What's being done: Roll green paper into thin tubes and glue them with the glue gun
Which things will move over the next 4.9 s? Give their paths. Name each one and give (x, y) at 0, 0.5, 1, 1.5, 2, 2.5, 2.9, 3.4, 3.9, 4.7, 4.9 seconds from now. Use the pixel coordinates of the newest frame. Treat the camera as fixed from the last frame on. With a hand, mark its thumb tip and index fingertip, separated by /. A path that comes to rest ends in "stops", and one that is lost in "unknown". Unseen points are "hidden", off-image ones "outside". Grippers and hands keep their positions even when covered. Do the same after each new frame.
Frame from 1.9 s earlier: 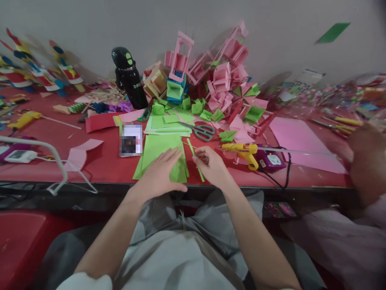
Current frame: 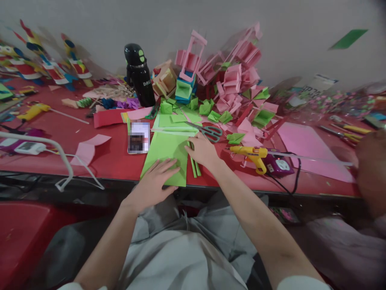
green paper sheet: (167, 158) (167, 158) (167, 158) (167, 158) (167, 158) (167, 158) (172, 148) (186, 150) (194, 161) (191, 163) (185, 157)
pair of thin green paper tubes: (194, 160) (195, 161) (202, 162) (198, 154) (180, 128) (172, 115) (176, 120) stops
right hand: (187, 146)/(187, 143) (189, 146)/(188, 143) (190, 144)/(189, 140) (200, 162)/(203, 153) (188, 132)/(184, 130) (178, 117)/(177, 113) (179, 109)/(178, 110) (195, 142)/(197, 129) (199, 141)/(193, 129) (204, 149)/(193, 146) (200, 145)/(190, 142)

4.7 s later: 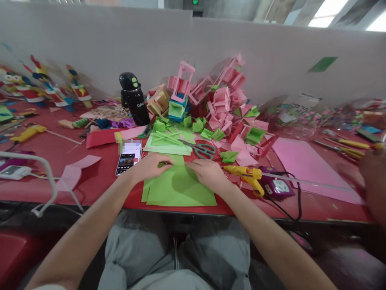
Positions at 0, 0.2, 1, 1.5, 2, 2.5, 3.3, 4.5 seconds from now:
green paper sheet: (181, 185) (175, 178) (182, 189) (180, 189) (178, 190) (181, 191) (175, 197) (191, 201)
left hand: (172, 165)/(175, 166) (177, 161)/(180, 164) (161, 171)/(169, 170) (164, 177)/(170, 174) (173, 180)/(178, 169) (179, 184)/(178, 170) (184, 176)/(187, 170) (177, 160)/(177, 164)
right hand: (195, 168)/(185, 165) (191, 164)/(181, 161) (195, 171)/(190, 169) (199, 176)/(194, 172) (186, 184)/(179, 169) (188, 184)/(186, 171) (192, 182)/(189, 165) (181, 161)/(176, 159)

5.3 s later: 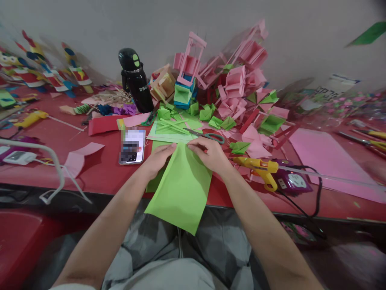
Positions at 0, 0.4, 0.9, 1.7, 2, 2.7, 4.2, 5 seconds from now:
green paper sheet: (182, 187) (180, 186) (182, 185) (182, 185) (182, 186) (181, 189) (191, 181) (183, 178)
left hand: (179, 143)/(182, 151) (186, 146)/(179, 157) (185, 144)/(178, 154) (184, 144)/(176, 154) (184, 144)/(176, 154) (187, 147)/(180, 157) (178, 169)/(169, 178) (157, 177)/(155, 182)
right hand: (189, 146)/(186, 148) (190, 145)/(185, 145) (187, 148)/(188, 150) (187, 147)/(189, 151) (186, 147)/(188, 152) (187, 146)/(191, 154) (199, 136)/(202, 145) (199, 135)/(202, 144)

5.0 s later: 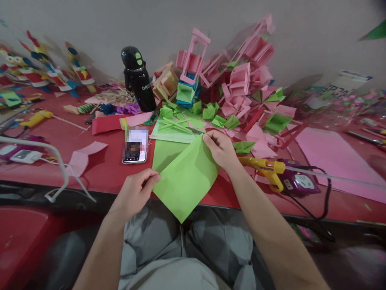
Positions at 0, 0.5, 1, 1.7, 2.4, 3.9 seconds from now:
green paper sheet: (186, 178) (184, 179) (186, 187) (186, 189) (186, 186) (178, 173)
left hand: (160, 177)/(158, 182) (158, 174)/(157, 175) (188, 146)/(187, 152) (190, 144)/(187, 151) (190, 147)/(178, 156) (151, 161)/(150, 164)
right hand: (202, 135)/(205, 143) (198, 139)/(202, 147) (194, 145)/(197, 151) (192, 146)/(196, 153) (198, 141)/(200, 148) (207, 142)/(202, 130)

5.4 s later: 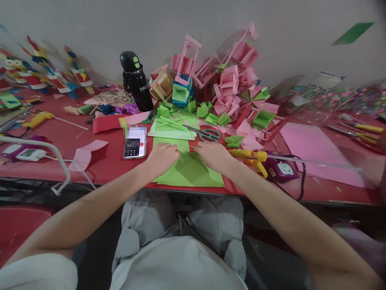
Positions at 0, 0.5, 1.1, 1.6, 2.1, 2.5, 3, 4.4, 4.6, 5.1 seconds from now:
left hand: (170, 155)/(173, 156) (173, 161)/(177, 158) (188, 170)/(189, 156) (188, 170)/(189, 156) (187, 171)/(189, 156) (188, 171)/(189, 156) (188, 172)/(189, 156) (189, 175)/(183, 154) (181, 162)/(183, 156) (178, 157)/(181, 156)
right hand: (203, 153)/(197, 153) (203, 160)/(199, 155) (196, 164)/(196, 155) (196, 166)/(194, 155) (196, 166)/(195, 156) (197, 166)/(195, 157) (195, 166)/(194, 156) (196, 168)/(191, 154) (199, 161)/(191, 156) (197, 157)/(194, 157)

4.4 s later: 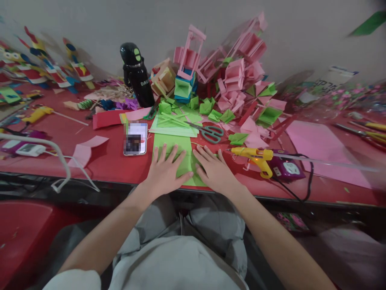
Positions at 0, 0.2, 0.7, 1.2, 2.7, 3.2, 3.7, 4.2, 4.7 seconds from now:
left hand: (191, 173)/(185, 151) (182, 160)/(184, 154) (180, 154)/(183, 153) (175, 152)/(179, 154) (186, 172)/(184, 155) (173, 160)/(176, 160) (172, 156)/(174, 159) (170, 152)/(175, 155) (174, 164)/(176, 162)
right hand: (198, 166)/(193, 152) (201, 159)/(193, 153) (199, 154)/(196, 154) (198, 152)/(194, 153) (195, 168)/(196, 154) (205, 159)/(199, 157) (200, 153)/(200, 156) (202, 153)/(197, 154) (203, 163)/(199, 162)

